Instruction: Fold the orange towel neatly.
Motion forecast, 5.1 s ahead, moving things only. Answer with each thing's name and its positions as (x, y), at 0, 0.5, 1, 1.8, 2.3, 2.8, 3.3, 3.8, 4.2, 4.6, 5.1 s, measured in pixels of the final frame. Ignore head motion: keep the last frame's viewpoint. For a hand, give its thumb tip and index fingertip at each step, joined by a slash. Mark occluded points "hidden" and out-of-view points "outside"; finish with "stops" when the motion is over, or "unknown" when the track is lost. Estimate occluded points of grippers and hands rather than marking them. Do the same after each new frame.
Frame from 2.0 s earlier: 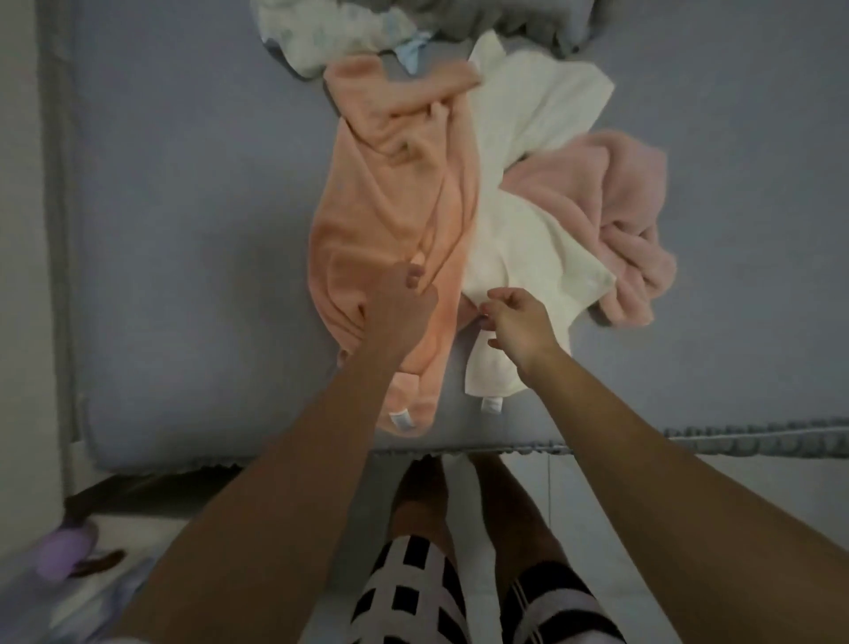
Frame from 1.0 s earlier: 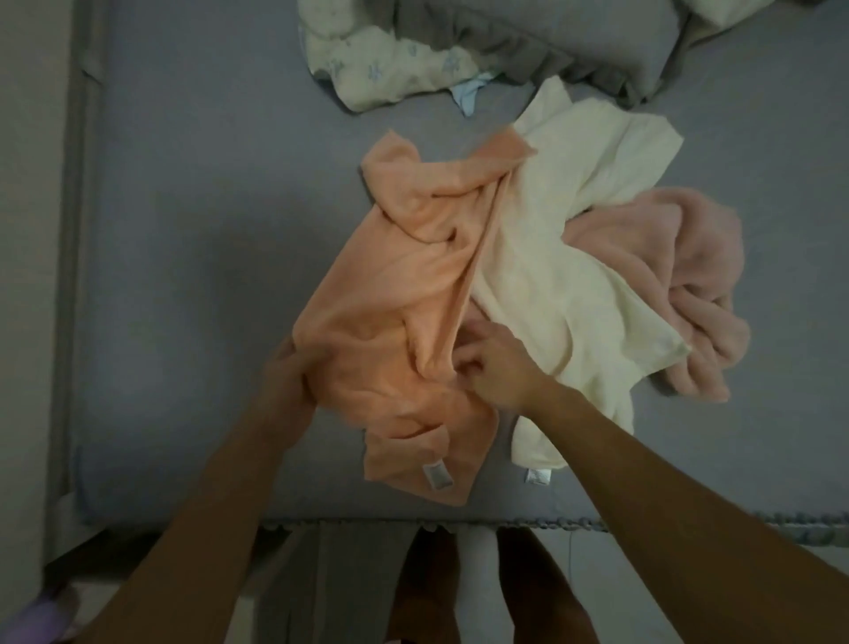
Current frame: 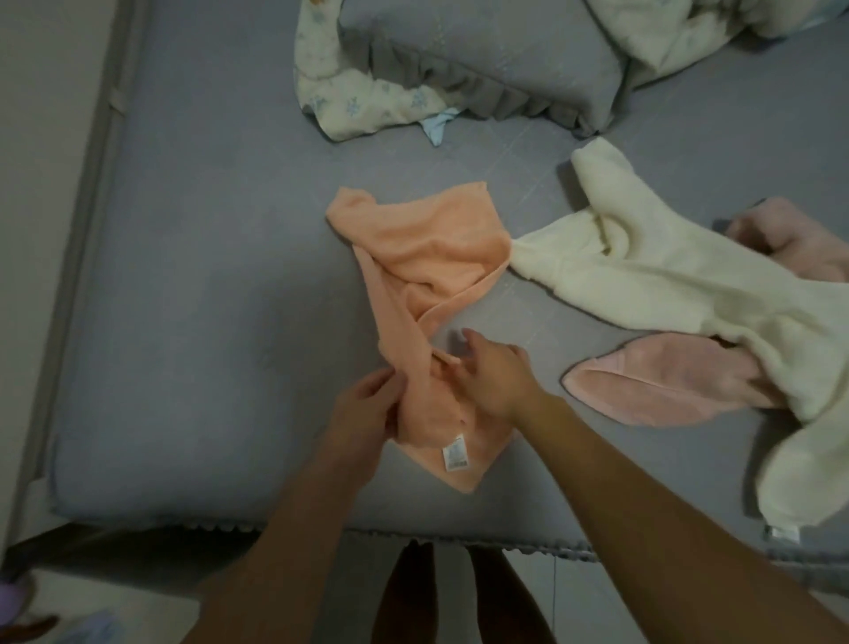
orange towel: (418, 319) (388, 399) hidden (409, 443) (409, 430) (356, 417) (339, 394) (334, 380) (306, 359) (298, 351) (285, 358)
left hand: (401, 374)/(418, 377) (273, 393)/(306, 381) outside (354, 520)/(355, 513) (338, 355)/(337, 362) (302, 371)/(311, 373) (338, 333)/(336, 333) (314, 386)/(315, 382) (284, 373)/(284, 365) (299, 382)/(297, 361) (297, 374)/(292, 360)
right hand: (454, 361)/(458, 341) (590, 350)/(562, 336) outside (547, 471)/(561, 501) (529, 354)/(534, 345) (503, 316)/(489, 310) (510, 314)/(516, 331) (488, 318)/(489, 326) (479, 319)/(484, 328) (461, 308)/(475, 301) (476, 313)/(481, 312)

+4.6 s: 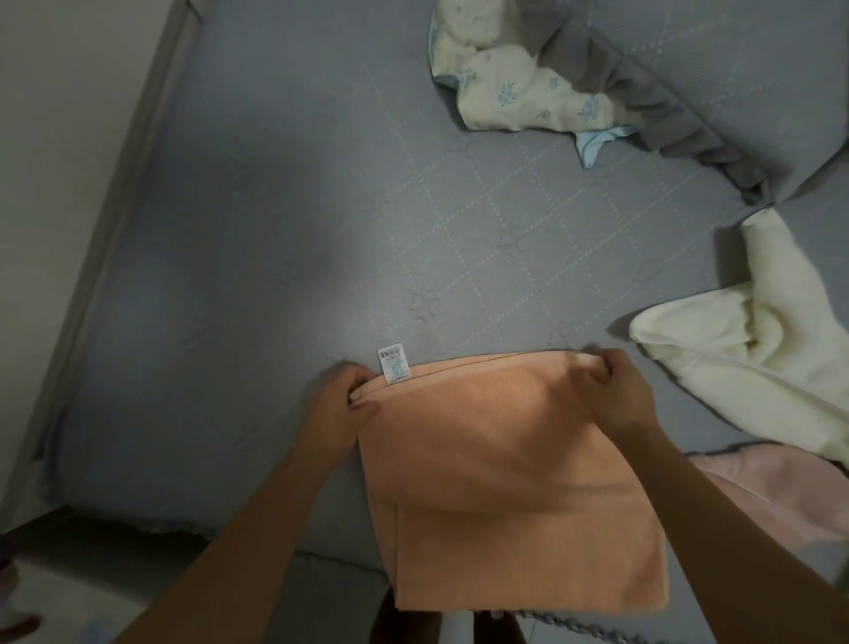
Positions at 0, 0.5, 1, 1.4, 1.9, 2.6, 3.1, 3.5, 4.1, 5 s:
orange towel: (511, 482) (511, 482) (513, 488) (515, 492) (594, 496) (845, 363) (744, 327) (602, 350) (484, 510) (469, 431)
left hand: (374, 411)/(376, 387) (377, 406)/(373, 386) (366, 389)/(367, 387) (380, 412)/(383, 412) (352, 375)/(347, 370) unknown
right hand: (578, 370)/(589, 362) (599, 383)/(601, 381) (602, 377)/(603, 380) (592, 380)/(591, 378) outside unknown

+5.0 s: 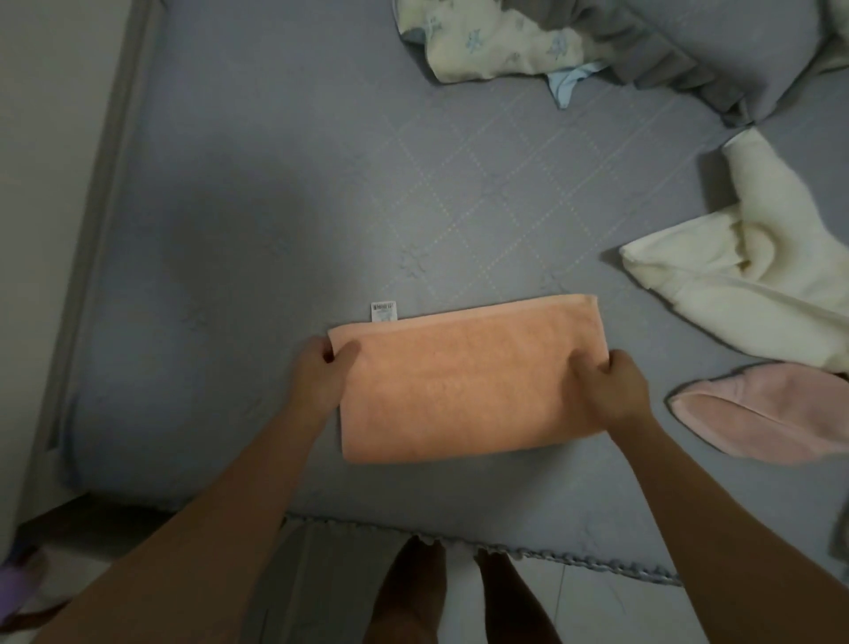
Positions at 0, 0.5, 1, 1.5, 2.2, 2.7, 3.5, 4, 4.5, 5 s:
orange towel: (471, 381) (475, 328) (475, 328) (478, 333) (492, 370) (507, 413) (502, 341) (505, 335) (505, 335) (486, 351)
left hand: (353, 344)/(353, 351) (439, 340)/(441, 293) (386, 337)/(363, 293) (393, 403)/(373, 377) (418, 462)/(398, 442) (428, 554)/(461, 527) (452, 281)/(447, 287) (519, 332)/(525, 287) (458, 319)/(445, 279) (429, 320)/(430, 342)
right hand: (577, 351)/(590, 365) (491, 333)/(514, 282) (565, 335)/(605, 296) (591, 268)/(601, 281) (540, 467)/(545, 453) (560, 559)/(545, 506) (562, 286)/(567, 305) (529, 332)/(553, 286) (553, 335)/(582, 309) (553, 363)/(544, 376)

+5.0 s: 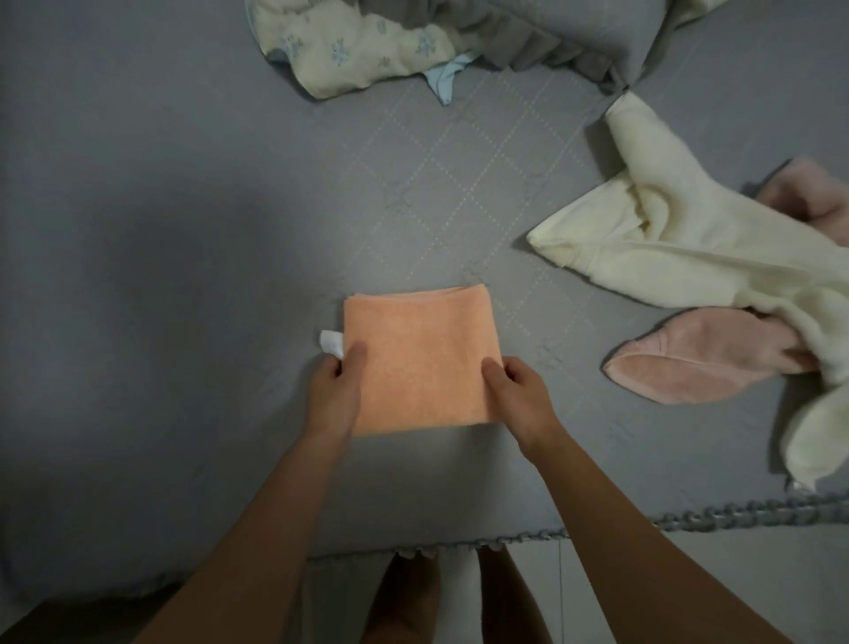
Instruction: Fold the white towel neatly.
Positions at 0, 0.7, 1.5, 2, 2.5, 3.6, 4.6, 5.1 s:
orange towel: (422, 361) (381, 342) stops
white towel: (723, 252) (723, 252) (707, 280) (686, 297) (603, 373) (630, 448) outside (827, 320)
left hand: (358, 344)/(366, 364) (579, 441)/(585, 409) (793, 296)/(775, 300) (819, 349)/(790, 338) (725, 480)/(693, 460) (616, 580)/(610, 509) unknown
right hand: (487, 359)/(482, 372) (702, 382)/(706, 378) outside outside (671, 424)/(656, 422) outside outside outside

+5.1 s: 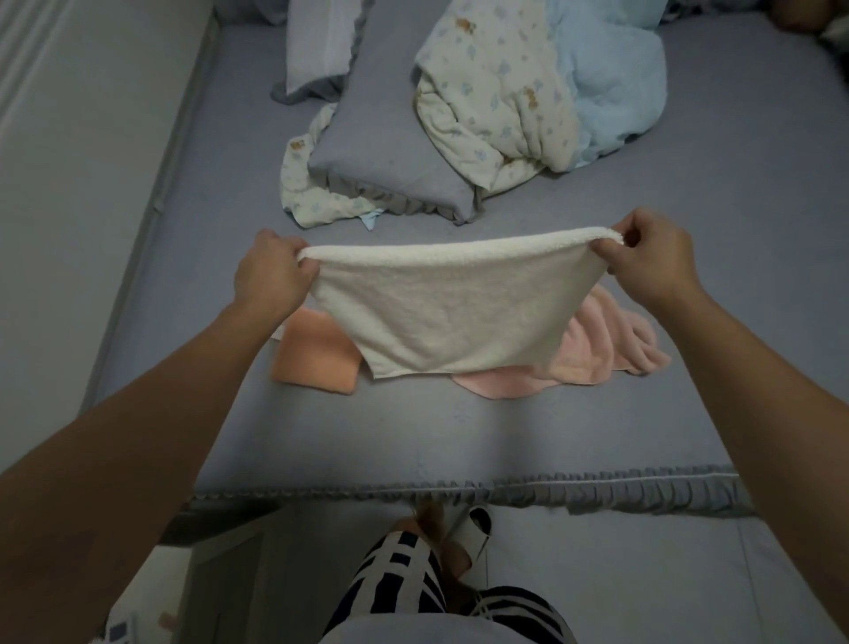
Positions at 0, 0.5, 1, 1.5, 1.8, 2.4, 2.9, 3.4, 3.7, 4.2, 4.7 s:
white towel: (454, 303) (450, 271) (456, 381) (458, 384) (458, 381) (458, 378) (457, 378) (455, 373) (457, 371) (458, 398) (455, 364)
left hand: (306, 259)/(303, 256) (324, 292)/(331, 287) (370, 451)/(376, 450) (397, 309)/(397, 299) (398, 309)/(401, 305) (397, 307)/(394, 305) (397, 311)/(398, 285) (385, 437)/(374, 426) (368, 445)/(368, 442) (358, 491)/(376, 475) (374, 340)/(369, 340)
right hand: (596, 240)/(609, 244) (569, 299)/(579, 298) (543, 438)/(540, 436) (514, 313)/(525, 306) (518, 306)/(525, 306) (525, 302)/(526, 303) (521, 324)/(527, 299) (529, 414)/(548, 415) (538, 437)/(539, 444) (567, 438)/(563, 432) (521, 324)/(528, 328)

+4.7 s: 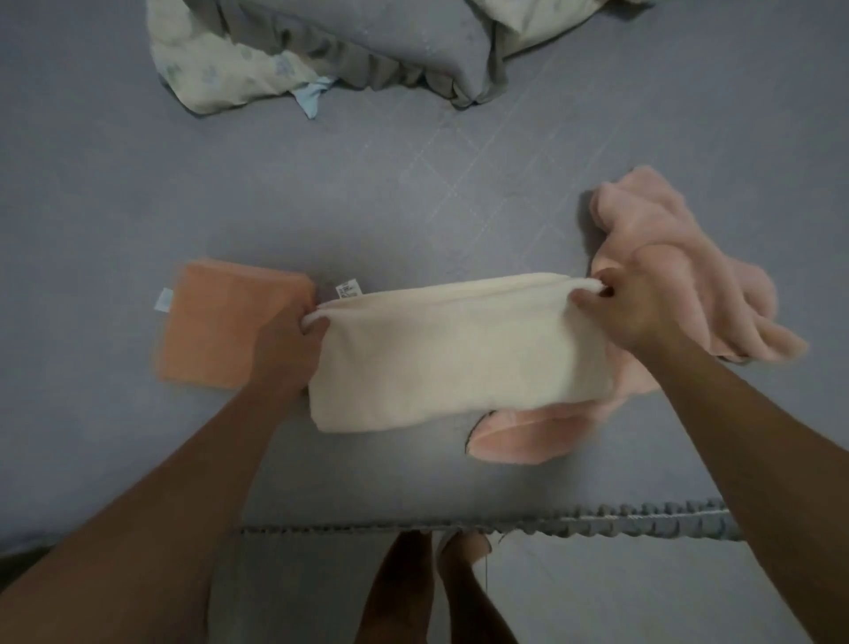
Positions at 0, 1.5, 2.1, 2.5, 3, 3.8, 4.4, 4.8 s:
white towel: (458, 352) (456, 343) (467, 401) (498, 453) (502, 468) (503, 423) (488, 423) (390, 399)
left hand: (322, 317)/(315, 314) (377, 386)/(332, 355) (418, 487)/(417, 467) (432, 530)/(425, 439) (462, 519)/(481, 459) (469, 355)/(462, 354) (456, 385)/(444, 398) (321, 411)/(334, 388)
right hand: (574, 292)/(586, 300) (569, 347)/(594, 305) (433, 526)/(429, 464) (520, 563)/(502, 514) (555, 496)/(569, 461) (583, 388)/(584, 384) (546, 426)/(544, 430) (446, 363)/(452, 362)

